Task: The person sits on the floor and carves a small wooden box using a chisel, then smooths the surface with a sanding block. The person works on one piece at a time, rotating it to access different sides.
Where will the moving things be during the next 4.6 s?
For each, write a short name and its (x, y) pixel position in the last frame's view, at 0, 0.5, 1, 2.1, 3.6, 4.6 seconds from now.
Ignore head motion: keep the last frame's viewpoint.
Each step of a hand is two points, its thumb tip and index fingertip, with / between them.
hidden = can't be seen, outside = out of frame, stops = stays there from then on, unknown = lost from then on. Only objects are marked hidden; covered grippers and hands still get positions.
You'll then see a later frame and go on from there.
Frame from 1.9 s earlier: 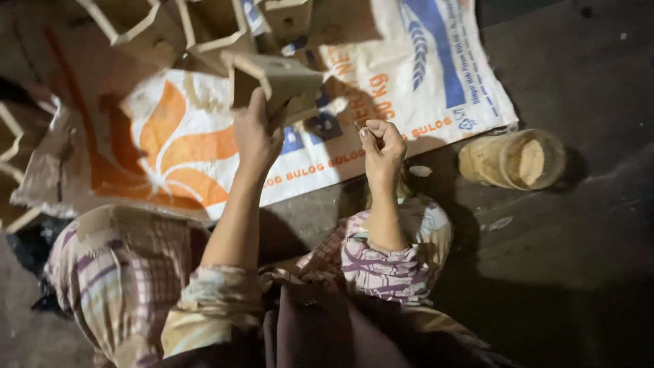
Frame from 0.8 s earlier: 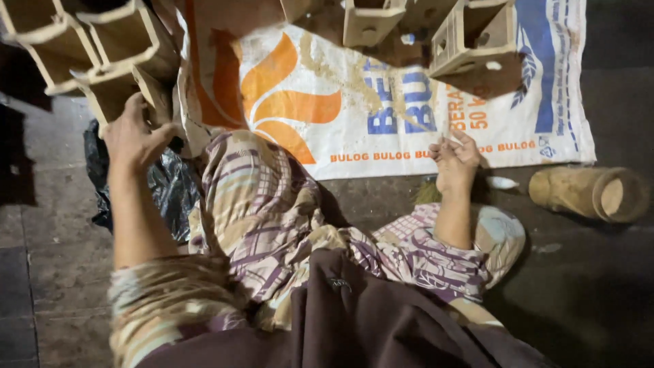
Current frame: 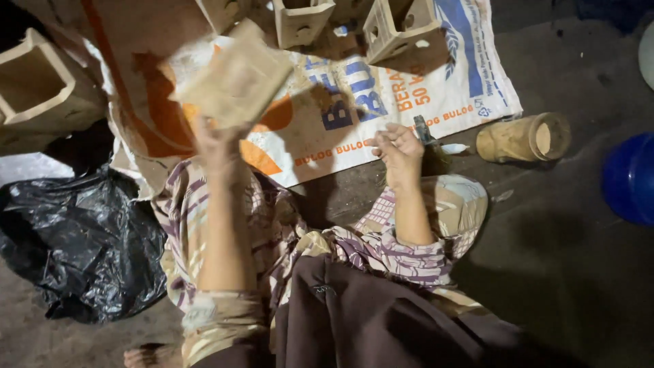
hollow wooden box with carved lines: (235, 80) (270, 99) (266, 94) (267, 92) (259, 87) (269, 89)
small thin metal chisel: (386, 141) (314, 104) (299, 96) (285, 97) (263, 95) (298, 121)
left hand: (248, 125)/(215, 110) (269, 120)/(246, 103) (266, 106)/(248, 94) (230, 100)/(252, 89) (217, 96)/(260, 76) (272, 107)/(251, 90)
right hand: (379, 136)/(389, 125) (310, 111)/(312, 97) (299, 98)/(295, 89) (289, 102)/(287, 89) (267, 95)/(268, 79) (300, 122)/(295, 118)

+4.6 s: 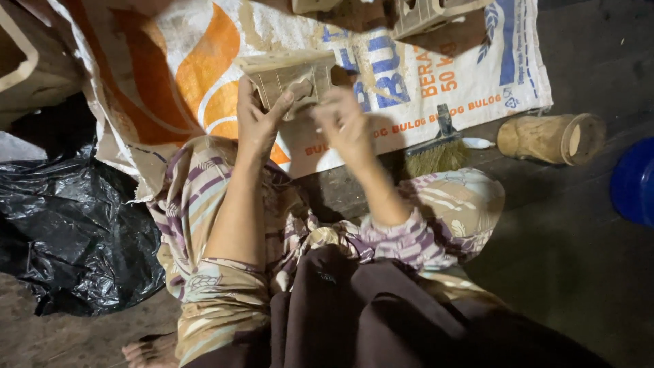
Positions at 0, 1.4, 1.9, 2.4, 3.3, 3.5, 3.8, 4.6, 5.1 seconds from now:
hollow wooden box with carved lines: (288, 82) (295, 88) (303, 99) (304, 95) (306, 95) (305, 93) (305, 94) (298, 88) (298, 89)
small thin metal chisel: (315, 114) (352, 110) (350, 95) (333, 98) (327, 93) (332, 96) (329, 96) (343, 94) (340, 86)
left hand: (286, 96)/(261, 74) (269, 85)/(258, 77) (281, 94)/(275, 87) (291, 89)/(283, 75) (291, 90)/(288, 84) (289, 88)/(287, 86) (291, 88)/(289, 82) (289, 88)/(272, 81) (295, 95)/(269, 86)
right hand: (317, 115)/(313, 111) (351, 115)/(351, 98) (355, 94)/(348, 89) (353, 84)/(335, 93) (356, 70)/(335, 87) (353, 81)/(337, 93) (343, 87)/(334, 94) (349, 94)/(346, 90) (345, 91)/(337, 82)

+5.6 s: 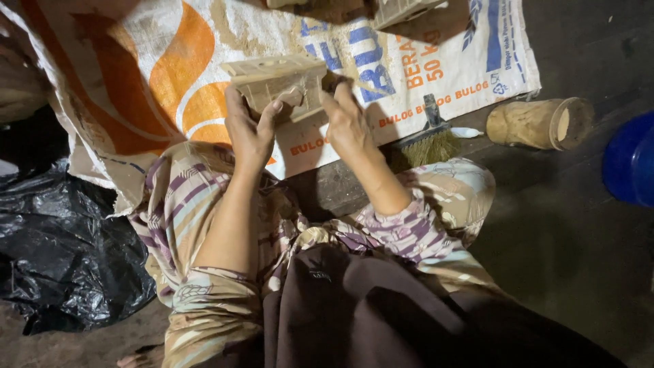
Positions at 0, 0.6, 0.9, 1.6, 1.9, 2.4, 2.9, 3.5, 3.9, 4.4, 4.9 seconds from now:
hollow wooden box with carved lines: (278, 87) (277, 85) (276, 84) (282, 82) (279, 90) (274, 83) (273, 83) (270, 77) stops
small thin metal chisel: (323, 96) (320, 78) (321, 76) (329, 110) (330, 108) (310, 83) (304, 83) (292, 96) (266, 82) (279, 112) (274, 104)
left hand: (277, 95)/(250, 85) (272, 93)/(245, 86) (274, 94)/(250, 93) (272, 90)/(250, 75) (228, 70)/(236, 79) (241, 73)/(240, 78) (250, 71)/(233, 70) (210, 62)/(239, 61) (214, 61)/(243, 61) (226, 64)/(236, 84) (210, 61)/(248, 53)
right hand: (325, 109)/(316, 98) (324, 82)/(317, 74) (331, 76)/(318, 66) (341, 116)/(328, 112) (337, 112)/(324, 104) (312, 85)/(306, 77) (306, 86)/(305, 78) (295, 101)/(291, 89) (274, 86)/(264, 71) (285, 116)/(276, 105) (280, 112)/(272, 99)

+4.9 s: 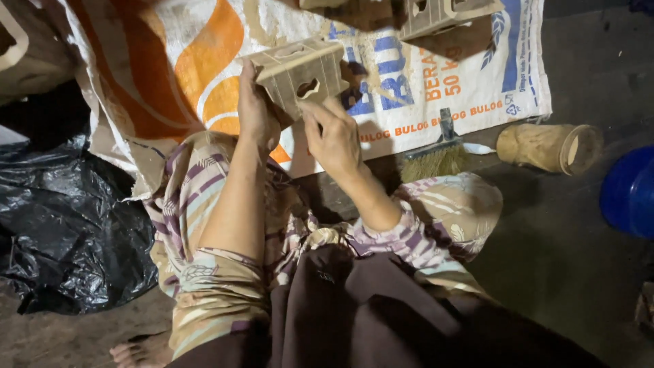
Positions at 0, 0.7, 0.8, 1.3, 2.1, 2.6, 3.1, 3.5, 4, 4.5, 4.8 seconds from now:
hollow wooden box with carved lines: (296, 79) (294, 74) (295, 74) (297, 79) (297, 74) (291, 71) (298, 80) (307, 96) (300, 95) stops
small thin metal chisel: (300, 105) (278, 89) (281, 100) (327, 117) (336, 68) (333, 142) (370, 116) (323, 116) (294, 95) (296, 109) (314, 127)
left hand: (246, 58)/(282, 53) (249, 62)/(263, 59) (250, 61)/(264, 63) (280, 74)/(260, 69) (297, 68)/(274, 60) (290, 68)/(263, 59) (274, 68)/(281, 69) (260, 58)/(290, 71) (254, 61)/(279, 73) (259, 60)/(290, 71) (245, 68)/(279, 76)
right hand: (305, 114)/(299, 100) (284, 95)/(276, 84) (290, 103)/(285, 105) (338, 129)/(330, 127) (339, 74)/(334, 67) (337, 140)/(332, 143) (375, 121)/(372, 115) (324, 117)/(316, 111) (297, 103)/(286, 94) (300, 117)/(299, 124) (316, 131)/(307, 137)

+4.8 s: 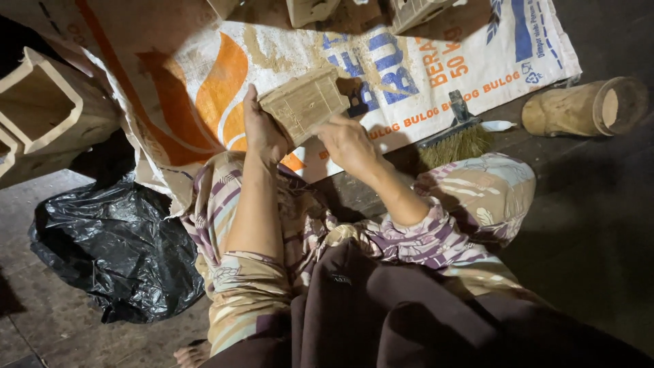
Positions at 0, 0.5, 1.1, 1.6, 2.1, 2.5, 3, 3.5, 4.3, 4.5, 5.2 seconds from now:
small thin metal chisel: (318, 132) (282, 112) (289, 120) (329, 116) (327, 92) (330, 97) (346, 114) (340, 88) (352, 118) (356, 120) (329, 89)
left hand: (250, 91)/(283, 92) (248, 82)/(294, 82) (238, 95)/(282, 93) (262, 81)/(294, 87) (269, 76)/(290, 84) (282, 99)/(284, 104) (285, 89)/(289, 93) (281, 93)/(283, 99) (283, 88)/(275, 95) (280, 98)/(277, 95) (247, 70)/(282, 86)
right hand: (320, 135)/(313, 142) (288, 115)/(276, 111) (295, 128)/(295, 135) (334, 121)/(323, 119) (333, 97)/(324, 93) (333, 103)/(325, 106) (350, 122)/(342, 126) (343, 92)/(338, 88) (353, 125)/(345, 114) (362, 124)/(355, 118) (332, 92)/(326, 86)

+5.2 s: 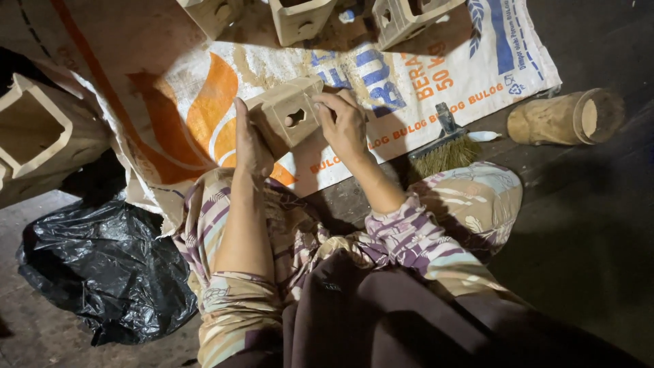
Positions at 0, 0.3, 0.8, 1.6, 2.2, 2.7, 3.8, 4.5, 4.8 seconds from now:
small thin metal chisel: (317, 102) (310, 99) (322, 119) (283, 113) (291, 130) (301, 140) (290, 148) (333, 91) (329, 91)
left hand: (234, 87)/(270, 101) (239, 97)/(269, 98) (253, 104)/(258, 105) (239, 99)/(265, 99) (240, 101)/(263, 104) (234, 100)/(265, 96) (235, 99)/(260, 103) (271, 99)/(272, 101) (274, 98)/(274, 100)
right hand: (320, 105)/(314, 99) (317, 103)/(310, 96) (328, 127)/(321, 129) (289, 117)/(278, 111) (300, 138)/(288, 139) (309, 144)/(304, 144) (300, 151)/(293, 153) (340, 95)/(335, 89) (334, 95)/(327, 90)

